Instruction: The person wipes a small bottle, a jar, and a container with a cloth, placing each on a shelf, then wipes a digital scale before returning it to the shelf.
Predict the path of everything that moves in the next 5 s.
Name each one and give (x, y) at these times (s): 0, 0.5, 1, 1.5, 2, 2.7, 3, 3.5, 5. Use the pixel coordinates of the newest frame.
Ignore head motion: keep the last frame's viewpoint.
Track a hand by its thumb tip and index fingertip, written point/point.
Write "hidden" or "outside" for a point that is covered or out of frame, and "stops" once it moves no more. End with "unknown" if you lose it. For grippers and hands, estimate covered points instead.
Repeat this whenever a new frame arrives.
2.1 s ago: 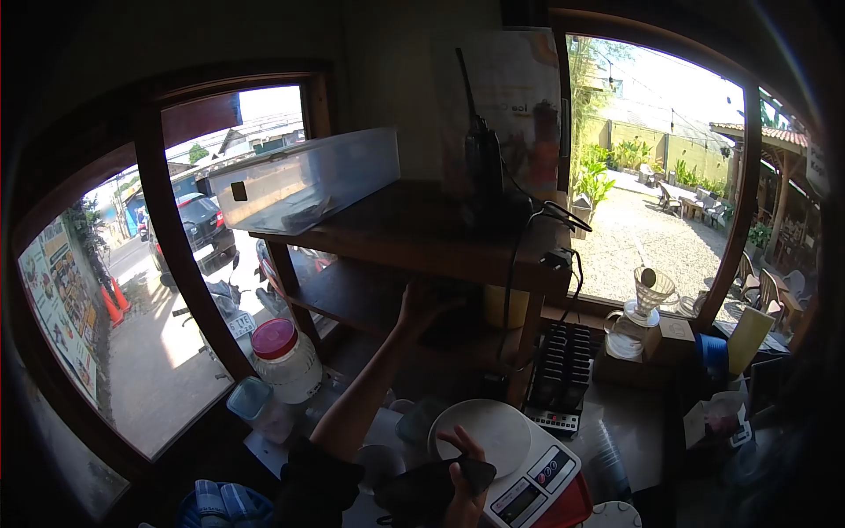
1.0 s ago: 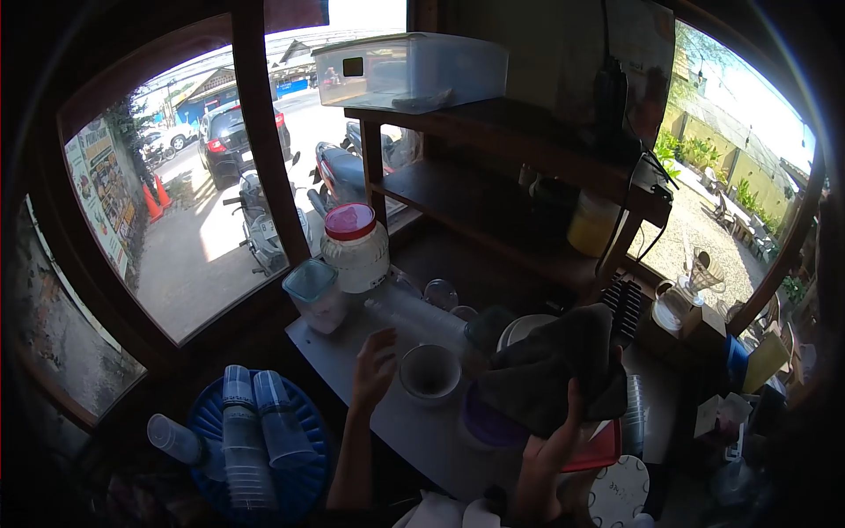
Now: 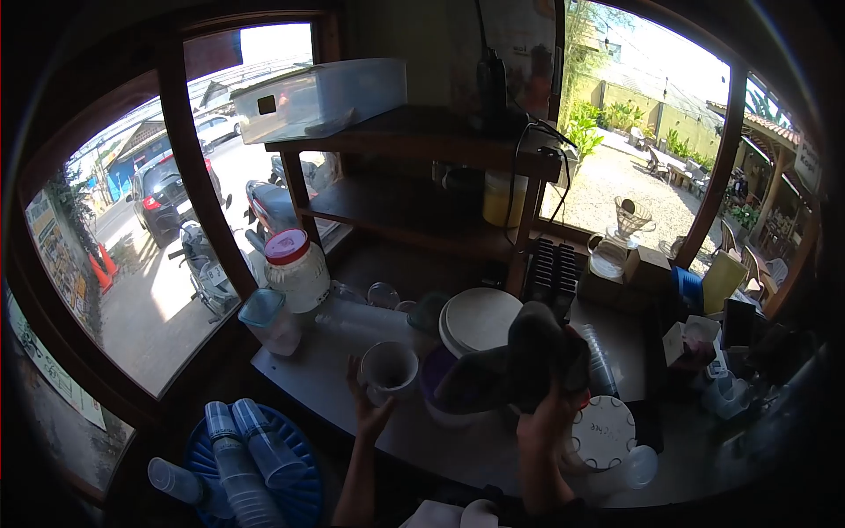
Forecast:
white digital kitchen scale: (485, 326) (510, 333) (510, 318) (481, 330) (426, 305) (409, 341) (395, 297) (431, 327) (396, 295)
dark grey cloth: (522, 363) (545, 344) (539, 342) (561, 309) (444, 371) (432, 313) (421, 336) (565, 306) (531, 353)
left hand: (395, 393)/(357, 360) (459, 331)/(444, 317) (452, 314)/(449, 299) (401, 340)/(433, 326) (352, 333)/(392, 317) (360, 351)/(396, 322) (348, 358)/(377, 335) (361, 331)/(393, 318) (314, 330)/(336, 304)
right hand: (556, 359)/(565, 335) (539, 346)/(556, 321) (533, 344)/(554, 318) (525, 339)/(556, 299) (427, 421)/(401, 386) (441, 331)/(447, 267) (393, 401)/(351, 352) (546, 326)/(562, 310) (556, 367)/(552, 346)

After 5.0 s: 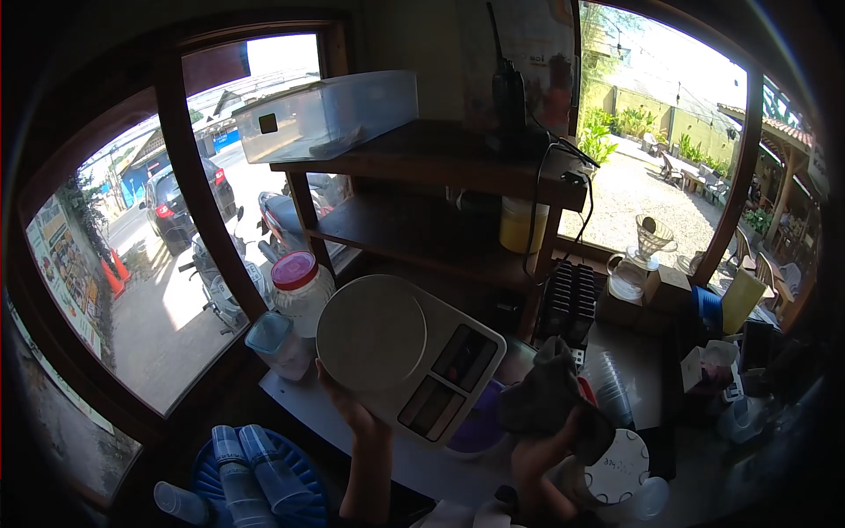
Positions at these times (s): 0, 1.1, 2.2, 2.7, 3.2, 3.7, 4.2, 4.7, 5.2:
white digital kitchen scale: (403, 354) (393, 337) (403, 440) (415, 361) (451, 367) (454, 370) (424, 347) (426, 357) (387, 349)
dark grey cloth: (548, 396) (415, 404) (375, 364) (507, 429) (541, 428) (561, 443) (539, 424) (537, 360) (476, 414)
left hand: (319, 372)/(342, 343) (343, 394)/(380, 363) (359, 425)/(389, 387) (362, 398)/(384, 365) (404, 420)/(412, 371) (371, 407)/(408, 361) (417, 383)/(426, 359) (413, 419)/(416, 394) (366, 403)/(371, 371)
right hand: (573, 413)/(570, 388) (418, 441)/(392, 405) (395, 386)/(394, 314) (501, 461)/(508, 428) (513, 452)/(521, 419) (540, 408)/(536, 392) (484, 446)/(480, 413) (512, 368)/(554, 318) (462, 441)/(453, 412)

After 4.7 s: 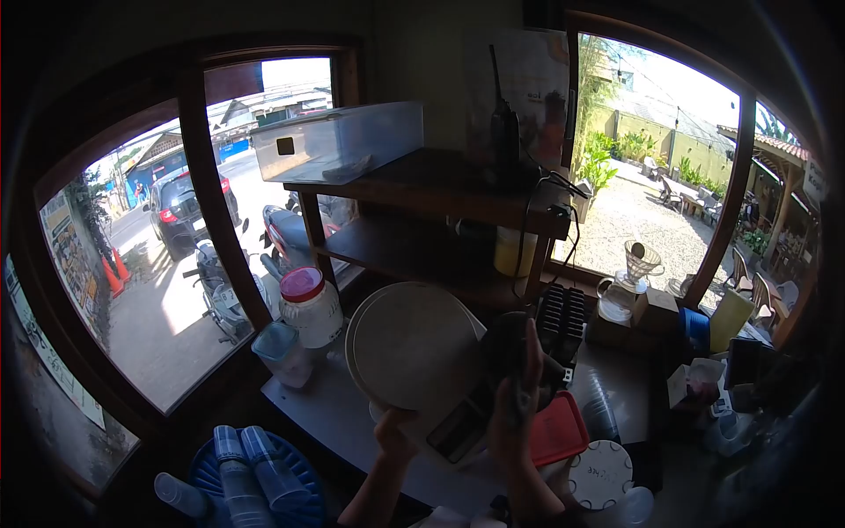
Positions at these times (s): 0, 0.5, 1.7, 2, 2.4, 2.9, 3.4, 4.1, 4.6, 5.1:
white digital kitchen scale: (422, 366) (388, 358) (317, 372) (376, 392) (500, 347) (434, 286) (323, 336) (365, 250) (366, 232) (360, 229)
dark grey cloth: (515, 363) (464, 409) (497, 389) (497, 389) (497, 389) (497, 389) (497, 389) (497, 389) hidden hidden
left hand: (409, 420)/(413, 398) (367, 405)/(372, 377) (282, 403)/(289, 376) (309, 398)/(329, 388) (348, 404)/(402, 373) (367, 388)/(370, 361) (262, 357)/(271, 345) (313, 258)/(332, 256) (336, 244)/(338, 245) (344, 243)/(331, 237)
right hand: (497, 374)/(534, 332) (453, 438)/(445, 412) (439, 396)/(461, 345) (421, 423)/(424, 404) (534, 421)/(543, 386) (474, 389)/(494, 325) (348, 353)/(348, 344) (386, 252)/(380, 256) (370, 257)/(387, 233) (367, 253)/(373, 237)

